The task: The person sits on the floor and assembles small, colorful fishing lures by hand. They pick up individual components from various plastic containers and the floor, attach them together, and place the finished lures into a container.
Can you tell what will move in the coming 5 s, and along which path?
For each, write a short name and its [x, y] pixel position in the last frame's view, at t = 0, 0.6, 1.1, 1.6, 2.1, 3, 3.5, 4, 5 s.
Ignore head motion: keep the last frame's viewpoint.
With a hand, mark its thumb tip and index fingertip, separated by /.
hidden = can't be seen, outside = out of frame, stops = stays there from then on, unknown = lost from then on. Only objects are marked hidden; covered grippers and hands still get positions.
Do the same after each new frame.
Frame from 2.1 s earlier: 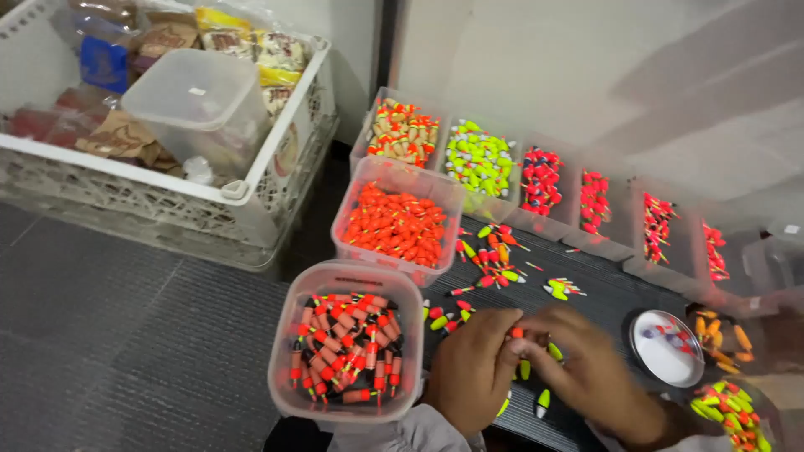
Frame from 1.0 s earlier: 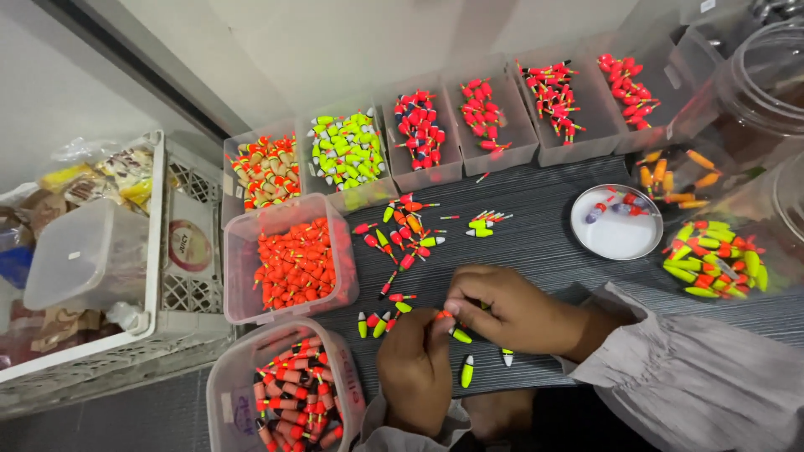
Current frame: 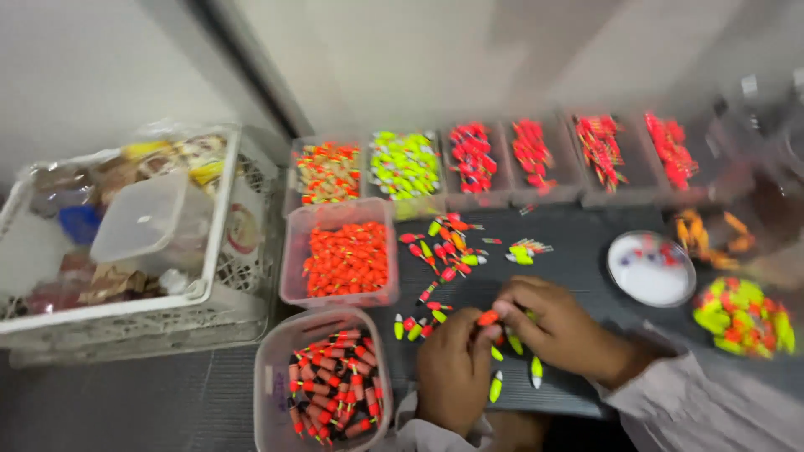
small orange float: hidden hidden [457, 325] [478, 325] [484, 322] [440, 275] hidden hidden hidden
left hand: [490, 328]/[487, 324] [476, 330]/[471, 337] [453, 326]/[461, 329] [473, 332]/[470, 317] [486, 331]/[480, 317] [459, 329]/[460, 339] [464, 330]/[461, 339] [424, 332]/[412, 305] [490, 328]/[490, 327]
right hand: [499, 307]/[501, 315] [442, 229]/[453, 230] [467, 323]/[464, 319] [495, 324]/[488, 330] [502, 311]/[493, 319] [454, 271]/[459, 269] [439, 244]/[446, 255] [459, 298]/[465, 293] [507, 316]/[504, 321]

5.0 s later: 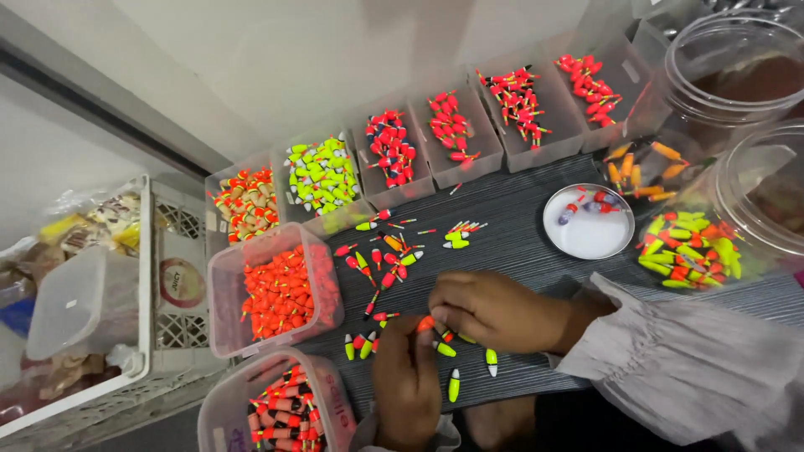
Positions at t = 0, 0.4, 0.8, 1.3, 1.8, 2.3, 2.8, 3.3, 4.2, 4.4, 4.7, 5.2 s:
small red float: hidden hidden hidden hidden hidden [382, 319] [405, 318] [408, 316] hidden hidden hidden hidden
left hand: [421, 332]/[428, 327] [420, 327]/[437, 327] [402, 330]/[422, 318] [416, 328]/[414, 337] [412, 335]/[412, 343] [374, 334]/[374, 307] [400, 326]/[405, 315] [404, 326]/[416, 317] [398, 325]/[399, 308] [403, 330]/[407, 325] [405, 333]/[408, 332] [393, 326]/[405, 340]
right hand: [434, 315]/[438, 319] [435, 313]/[441, 316] [432, 310]/[439, 315] [324, 259]/[324, 252] [365, 259]/[361, 259] [379, 328]/[374, 325] [409, 315]/[433, 322] [412, 308]/[435, 319] [392, 174]/[409, 180] [385, 224]/[393, 223] [391, 232]/[395, 222] [402, 327]/[392, 324]

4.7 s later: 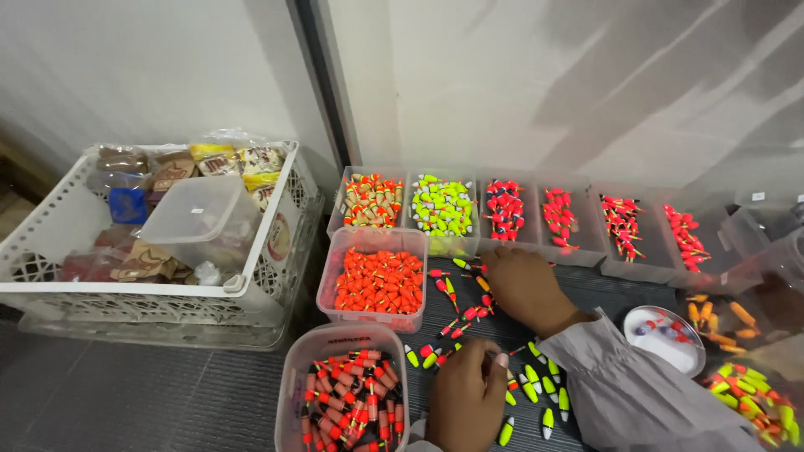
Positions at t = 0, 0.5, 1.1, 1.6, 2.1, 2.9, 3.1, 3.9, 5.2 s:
small red float: hidden [492, 348] [506, 350] [513, 352] [501, 347] [488, 349] [518, 242] hidden hidden
left hand: [502, 358]/[500, 360] [490, 348]/[489, 367] [487, 350]/[495, 345] [507, 354]/[506, 353] [492, 355]/[492, 338] [485, 356]/[487, 356] [485, 354]/[489, 360] [487, 361]/[477, 352] [502, 355]/[506, 351]
right hand: [488, 276]/[494, 269] [503, 351]/[489, 347] [525, 348]/[522, 360] [524, 345]/[526, 360] [513, 351]/[514, 361] [501, 344]/[513, 365] [537, 249]/[554, 266] [451, 300]/[461, 302] [526, 356]/[521, 364]

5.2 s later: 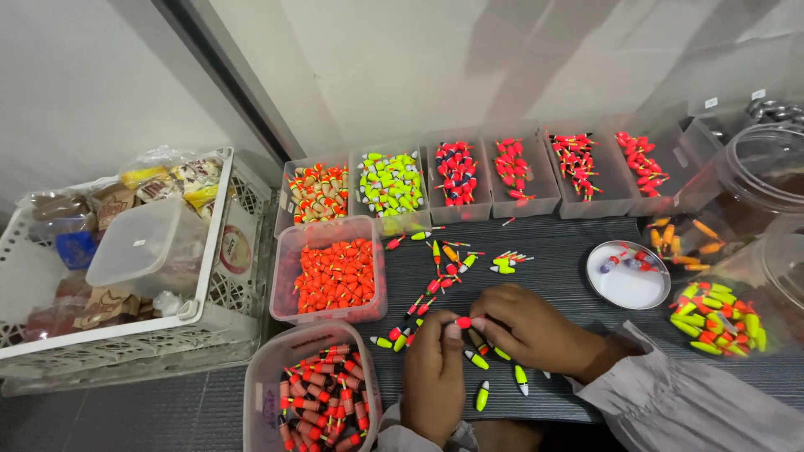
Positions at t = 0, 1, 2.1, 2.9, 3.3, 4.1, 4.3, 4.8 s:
small red float: [462, 323] [457, 220] hidden hidden hidden hidden hidden hidden
long light-orange float: [450, 254] [450, 254] [462, 327] [460, 316] [461, 318] outside hidden hidden
left hand: [453, 326]/[459, 320] [453, 323]/[450, 316] [454, 328]/[455, 336] [444, 324]/[459, 329] [450, 326]/[456, 326] [438, 324]/[445, 341] [445, 327]/[437, 361] [476, 343]/[458, 372]
right hand: [474, 323]/[474, 330] [472, 224]/[472, 223] [467, 331]/[470, 339] [481, 313]/[483, 321] [481, 316]/[481, 323] outside [793, 165]/outside [453, 271]/[455, 257]

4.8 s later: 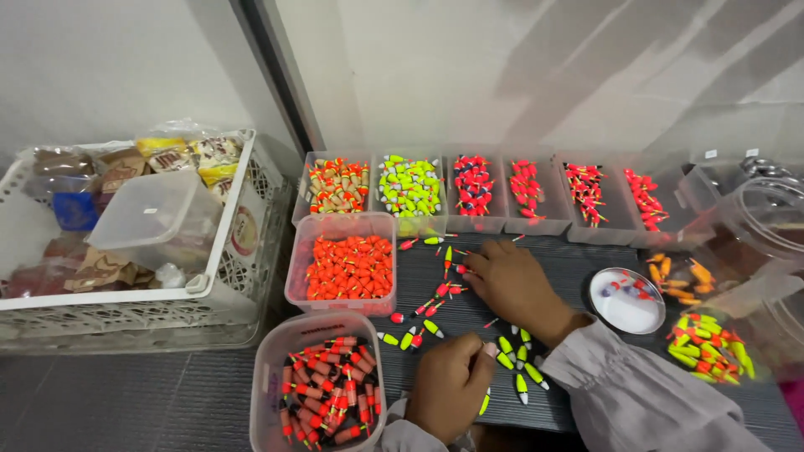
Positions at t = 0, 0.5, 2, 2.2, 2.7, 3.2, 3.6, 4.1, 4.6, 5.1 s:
small red float: [461, 269] [480, 341] hidden hidden hidden hidden hidden hidden hidden hidden
yellow float with red band: [448, 257] [448, 257] [448, 257] [452, 271] [460, 311] [476, 338] [468, 330] [466, 333] [753, 310] hidden
left hand: [491, 346]/[471, 372] [473, 332]/[471, 346] [481, 337]/[470, 354] [484, 343]/[468, 360] [460, 329]/[466, 333] [474, 332]/[477, 348] [463, 328]/[474, 333] [457, 328]/[470, 343] [467, 334]/[470, 334] [469, 332]/[466, 360]
right hand: [467, 277]/[470, 264] [484, 338]/[485, 340] [486, 215]/[492, 210] [434, 260]/[434, 251] [474, 312]/[472, 312] [488, 334]/[488, 338] [492, 326]/[495, 345] [493, 329]/[499, 342] [799, 325]/outside [602, 359]/[608, 346]

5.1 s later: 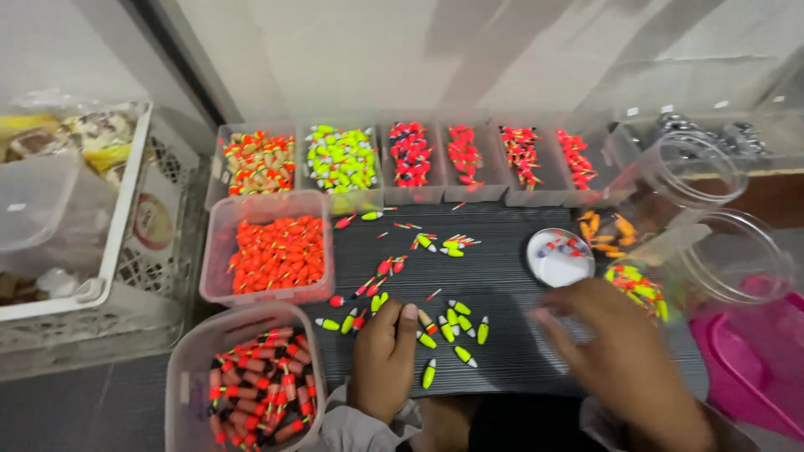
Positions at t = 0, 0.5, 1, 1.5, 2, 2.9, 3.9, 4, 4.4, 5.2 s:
small red float: hidden hidden [408, 311] [416, 307] [479, 195] hidden hidden hidden hidden hidden
small red float: hidden hidden hidden hidden hidden hidden hidden hidden [401, 297] [410, 246]
left hand: [410, 307]/[410, 336] [432, 326]/[410, 354] [398, 304]/[403, 325] [408, 303]/[414, 316] [417, 306]/[411, 295] [419, 312]/[420, 315] [379, 297]/[397, 316] [382, 295]/[396, 315] [396, 299]/[397, 303] [398, 298]/[400, 294]
right hand: [538, 320]/[543, 307] [411, 272]/[393, 260] [412, 318]/[408, 311] [422, 298]/[409, 293] [494, 198]/[491, 194] [423, 248]/[423, 234] [399, 305]/[397, 303] [401, 306]/[402, 308] [406, 287]/[427, 298] [423, 246]/[422, 253]

